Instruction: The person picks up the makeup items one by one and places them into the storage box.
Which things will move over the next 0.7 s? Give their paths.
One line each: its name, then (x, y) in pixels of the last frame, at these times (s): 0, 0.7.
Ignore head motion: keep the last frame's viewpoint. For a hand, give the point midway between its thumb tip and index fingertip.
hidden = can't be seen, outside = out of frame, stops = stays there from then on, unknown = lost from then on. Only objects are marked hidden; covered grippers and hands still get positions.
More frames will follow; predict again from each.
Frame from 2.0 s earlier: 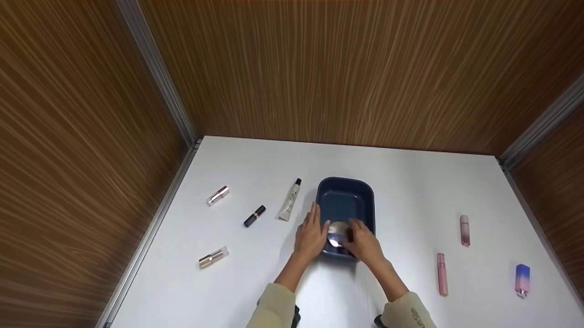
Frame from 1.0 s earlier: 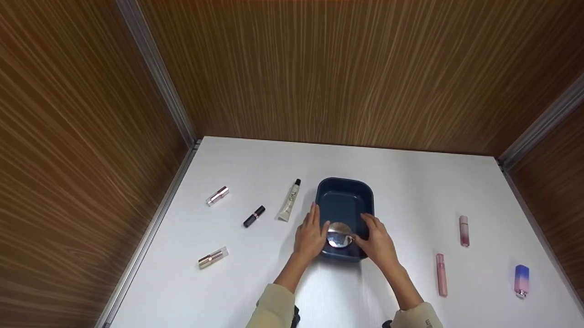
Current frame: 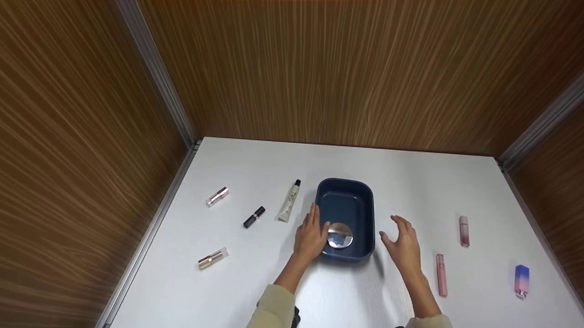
right hand: (391, 223) (413, 231)

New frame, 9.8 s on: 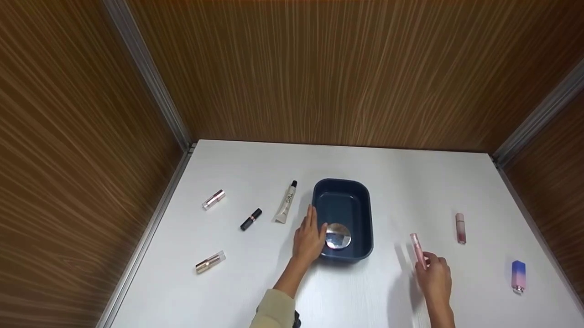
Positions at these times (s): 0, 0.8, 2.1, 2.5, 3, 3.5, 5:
long slim pink lip gloss: (419, 252) (415, 251) (410, 248) (408, 247) (403, 245) (397, 242) (384, 235)
right hand: (428, 256) (422, 253) (416, 251) (415, 250) (409, 248) (404, 245) (391, 238)

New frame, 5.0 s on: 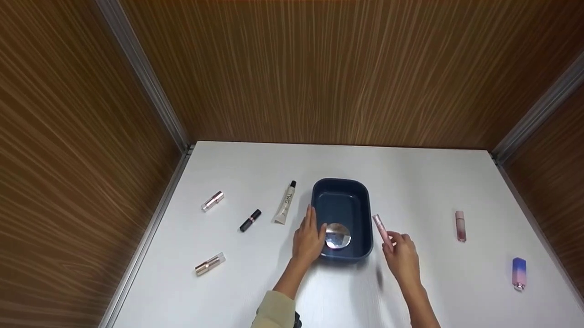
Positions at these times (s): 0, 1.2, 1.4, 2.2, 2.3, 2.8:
long slim pink lip gloss: (384, 234) (373, 229) (371, 229) (366, 229) (364, 229) (361, 226)
right hand: (391, 237) (381, 232) (379, 232) (373, 232) (372, 232) (368, 229)

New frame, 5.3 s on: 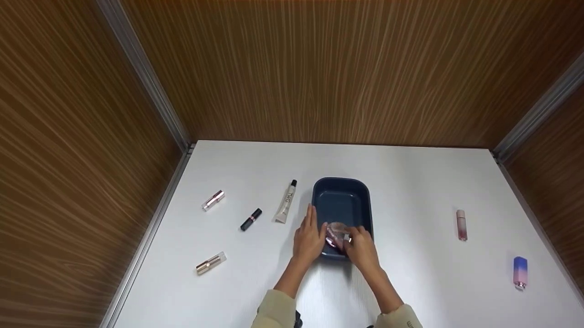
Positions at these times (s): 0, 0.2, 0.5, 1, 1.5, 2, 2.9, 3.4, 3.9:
right hand: (350, 234) (351, 233) (352, 233) (353, 233) (354, 233) (359, 232) (381, 225) (402, 222) (419, 222)

